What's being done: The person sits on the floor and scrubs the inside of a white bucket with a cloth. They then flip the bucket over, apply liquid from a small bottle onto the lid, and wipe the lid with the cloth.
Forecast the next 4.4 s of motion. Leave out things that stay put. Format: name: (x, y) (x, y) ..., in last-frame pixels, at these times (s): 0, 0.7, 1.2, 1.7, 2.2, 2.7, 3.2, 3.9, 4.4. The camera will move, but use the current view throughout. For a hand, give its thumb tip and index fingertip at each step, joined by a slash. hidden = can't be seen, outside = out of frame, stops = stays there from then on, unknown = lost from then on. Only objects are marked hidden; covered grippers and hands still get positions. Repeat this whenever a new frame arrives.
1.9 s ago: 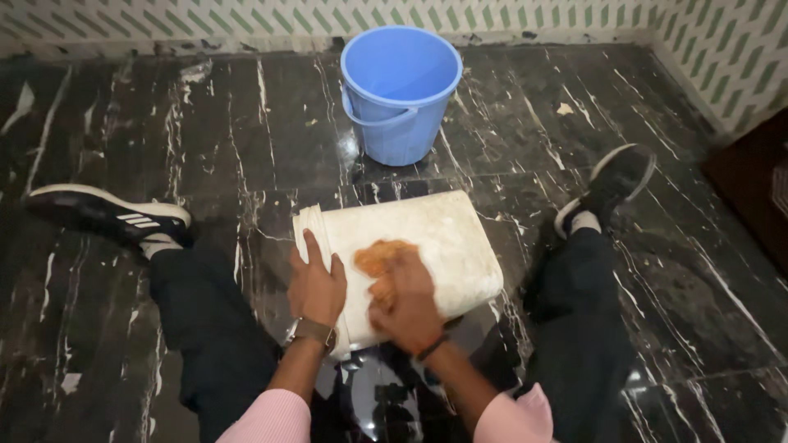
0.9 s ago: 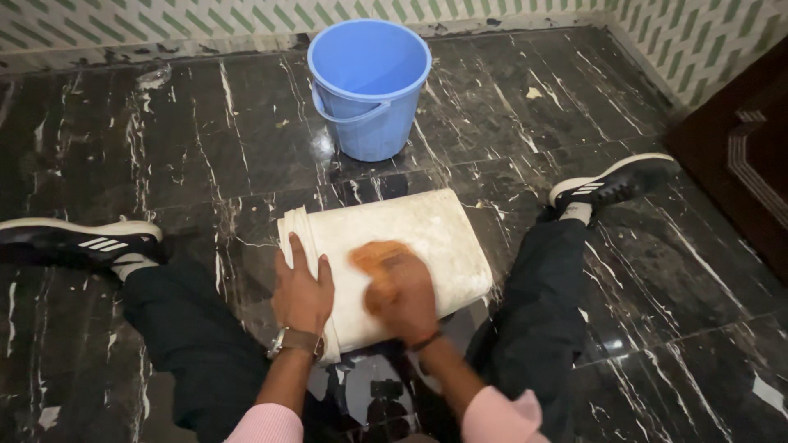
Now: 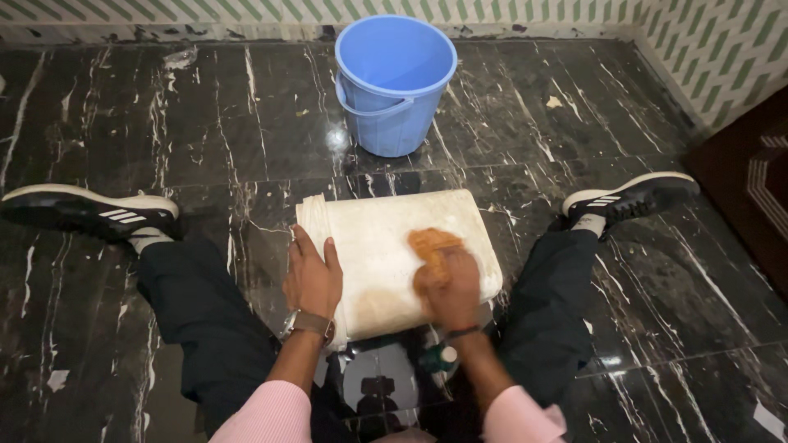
orange cloth: (435, 252) (359, 271) (474, 247) (355, 250) (467, 220) (347, 223) (461, 213) (351, 215) (447, 208)
right hand: (427, 268)/(438, 249) (347, 307)/(352, 278) (462, 263)/(479, 243) (349, 278)/(355, 252) (456, 228)/(473, 215) (337, 248)/(347, 224) (453, 220)/(470, 208) (347, 225)/(357, 216) (434, 213)/(447, 204)

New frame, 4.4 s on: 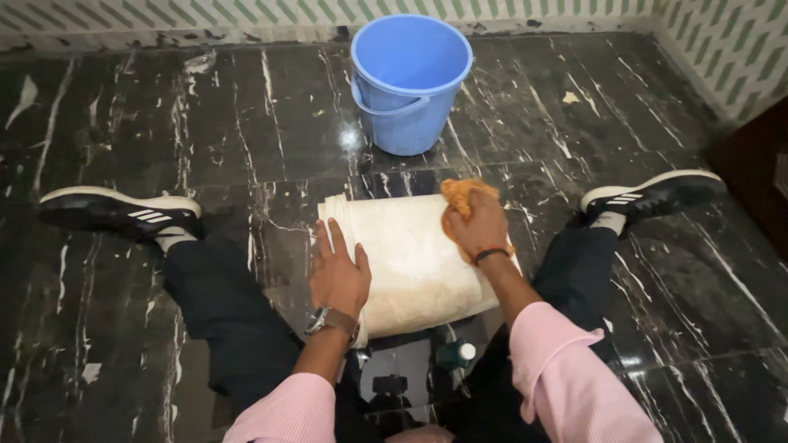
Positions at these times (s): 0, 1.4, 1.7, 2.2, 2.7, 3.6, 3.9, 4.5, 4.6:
orange cloth: (465, 203) (370, 221) (443, 213) (424, 211) (438, 206) (393, 221) (492, 216) (387, 231) (382, 231)
right hand: (452, 208)/(465, 199) (362, 240)/(369, 210) (436, 220)/(447, 209) (414, 220)/(426, 210) (430, 216)/(438, 207) (389, 235)/(394, 215) (480, 223)/(495, 207) (379, 249)/(387, 227) (372, 252)/(378, 228)

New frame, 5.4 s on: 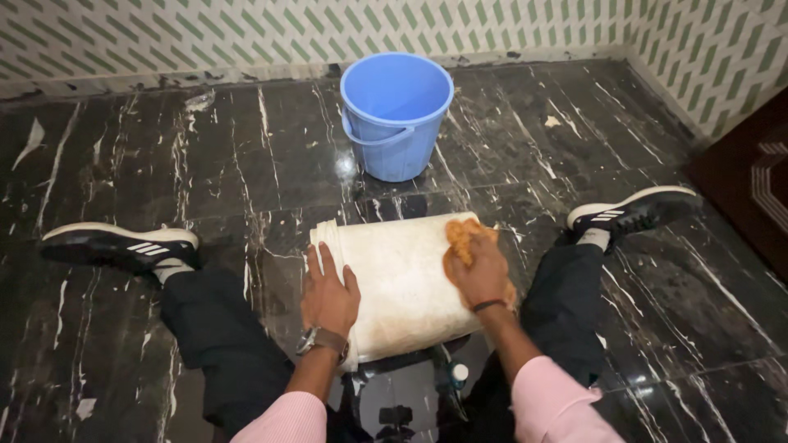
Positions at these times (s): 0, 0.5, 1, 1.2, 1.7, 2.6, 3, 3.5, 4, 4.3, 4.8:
orange cloth: (465, 246) (382, 273) (464, 263) (386, 279) (446, 265) (438, 264) (471, 260) (393, 263) (452, 258) (374, 278) (483, 263)
right hand: (455, 257)/(465, 245) (375, 298)/(381, 273) (452, 275)/(462, 264) (383, 294)/(385, 277) (435, 282)/(442, 269) (429, 282)/(434, 268) (457, 272)/(471, 256) (385, 290)/(393, 270) (440, 272)/(450, 261) (362, 309)/(366, 282) (472, 274)/(488, 258)

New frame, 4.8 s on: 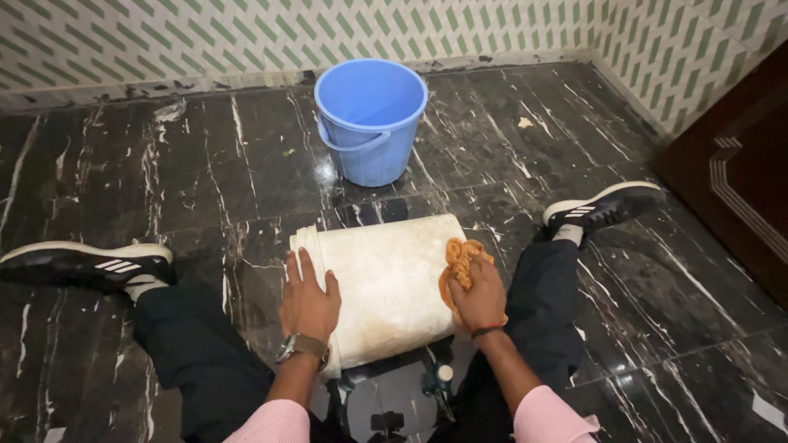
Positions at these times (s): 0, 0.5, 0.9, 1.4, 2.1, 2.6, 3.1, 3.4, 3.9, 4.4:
orange cloth: (462, 266) (348, 284) (449, 262) (368, 275) (458, 254) (353, 269) (462, 255) (406, 258) (405, 254) (412, 259)
right hand: (451, 277)/(466, 261) (339, 316)/(343, 289) (437, 282)/(450, 265) (357, 301)/(365, 274) (446, 261)/(459, 247) (346, 298)/(349, 270) (453, 266)/(466, 251) (392, 277)/(402, 269) (398, 272)/(406, 258) (403, 281)/(413, 262)

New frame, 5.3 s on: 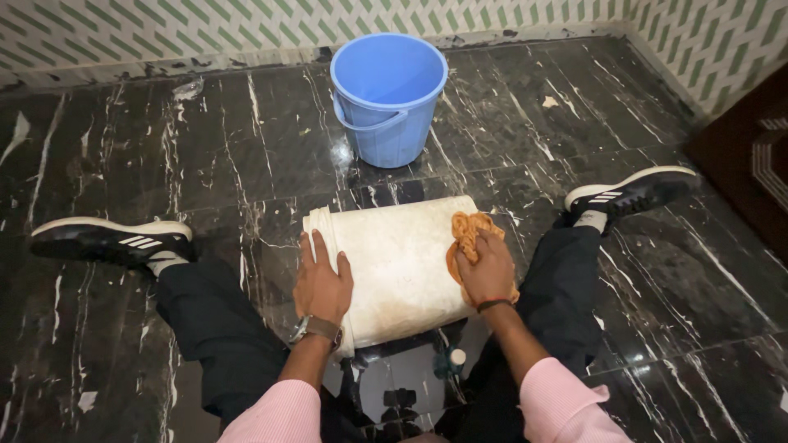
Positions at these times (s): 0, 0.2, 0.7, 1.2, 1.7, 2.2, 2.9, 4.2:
orange cloth: (472, 240) (429, 245) (379, 281) (465, 219) (385, 241) (478, 221) (380, 246) (453, 252)
left hand: (342, 255)/(314, 232) (339, 255)/(311, 231) (340, 230)/(313, 243) (348, 250)/(326, 248) (351, 267)/(327, 272) (352, 265)/(330, 273) (357, 283)/(332, 282) (350, 270)/(319, 246)
right hand: (461, 250)/(474, 237) (417, 266)/(428, 250) (373, 315)/(374, 284) (452, 234)/(465, 211) (379, 270)/(382, 240) (465, 236)/(479, 216) (372, 279)/(377, 245) (445, 270)/(455, 251)

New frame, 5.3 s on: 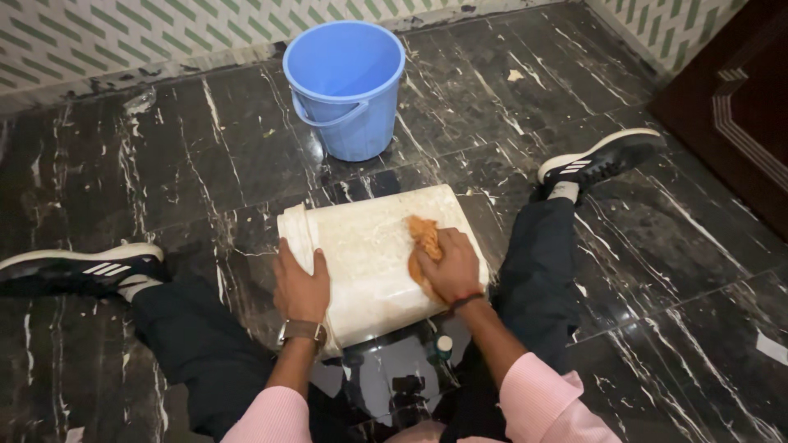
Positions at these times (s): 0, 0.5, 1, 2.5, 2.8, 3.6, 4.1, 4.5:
orange cloth: (426, 247) (411, 239) (374, 284) (375, 272) (445, 246) (451, 240) (345, 274) (451, 237)
right hand: (423, 249)/(436, 236) (396, 259)/(422, 223) (372, 292)/(371, 268) (365, 292)/(362, 273) (436, 253)/(446, 238) (442, 247)/(454, 229) (337, 310)/(333, 275) (436, 247)/(448, 228)

